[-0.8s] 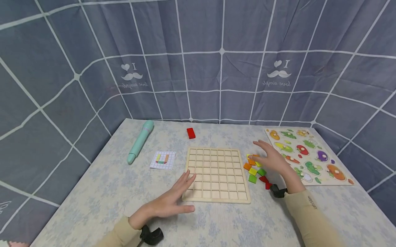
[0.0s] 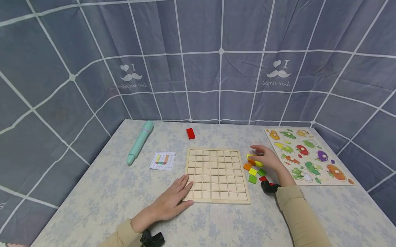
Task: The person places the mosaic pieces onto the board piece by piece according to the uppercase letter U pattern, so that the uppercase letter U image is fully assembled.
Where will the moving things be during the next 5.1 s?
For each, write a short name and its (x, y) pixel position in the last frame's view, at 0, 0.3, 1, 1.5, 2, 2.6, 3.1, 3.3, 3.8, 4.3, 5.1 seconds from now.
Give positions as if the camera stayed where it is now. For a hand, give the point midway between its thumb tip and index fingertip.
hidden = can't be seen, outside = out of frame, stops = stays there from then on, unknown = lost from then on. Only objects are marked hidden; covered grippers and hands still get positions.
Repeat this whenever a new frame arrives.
yellow square tile: (249, 157) (249, 157) (249, 157) (250, 157) (250, 157) (251, 156) (245, 151) (237, 148) (214, 148) (202, 153) (200, 157)
right hand: (248, 152) (249, 154) (248, 157) (249, 157) (249, 156) (250, 154) (244, 148) (236, 145) (213, 145) (201, 150) (198, 154)

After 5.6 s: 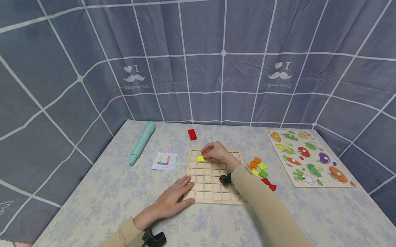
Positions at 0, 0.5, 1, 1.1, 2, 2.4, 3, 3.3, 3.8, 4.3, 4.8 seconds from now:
right hand: (200, 154) (213, 143) (245, 139) (251, 141) (259, 157) (258, 161) (258, 162) (258, 162) (258, 164) stops

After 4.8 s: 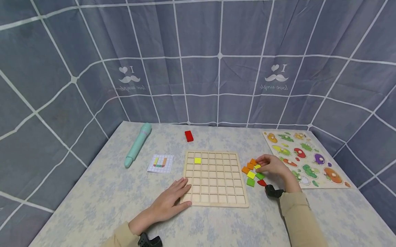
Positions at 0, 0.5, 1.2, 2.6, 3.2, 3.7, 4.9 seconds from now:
yellow square tile: (257, 166) (257, 166) (257, 166) (254, 161) (237, 162) (218, 159) (198, 165)
right hand: (254, 167) (254, 167) (255, 167) (253, 162) (235, 163) (215, 159) (195, 165)

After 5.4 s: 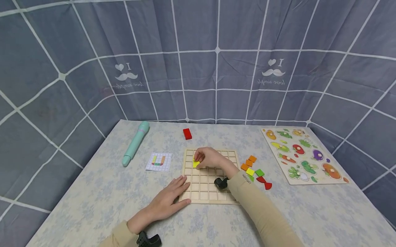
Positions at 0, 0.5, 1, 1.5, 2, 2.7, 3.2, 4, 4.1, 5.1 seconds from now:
right hand: (193, 165) (193, 165) (210, 158) (241, 160) (247, 167) stops

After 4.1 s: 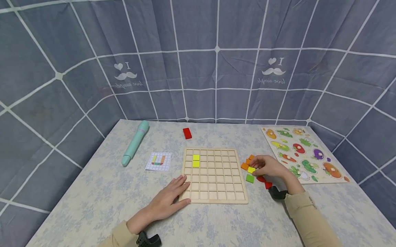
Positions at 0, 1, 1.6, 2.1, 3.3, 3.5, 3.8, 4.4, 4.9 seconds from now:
yellow square tile: (251, 169) (251, 167) (238, 160) (218, 157) (196, 168) stops
right hand: (250, 170) (249, 168) (235, 160) (216, 158) (193, 168) (193, 169) (193, 169) (193, 169) (203, 160)

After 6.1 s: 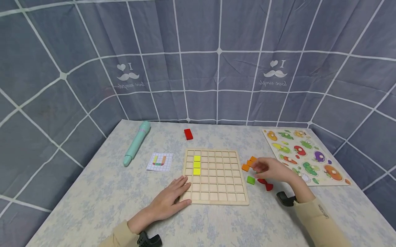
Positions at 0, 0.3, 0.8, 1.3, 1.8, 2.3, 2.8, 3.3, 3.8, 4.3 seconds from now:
red mosaic piece: (262, 181) (261, 181) (261, 180) (259, 180) (258, 181) (258, 181) (258, 182) (249, 174) (228, 166) (210, 165)
right hand: (252, 173) (254, 177) (256, 180) (255, 180) (255, 181) (256, 182) (255, 182) (246, 175) (226, 167) (207, 167)

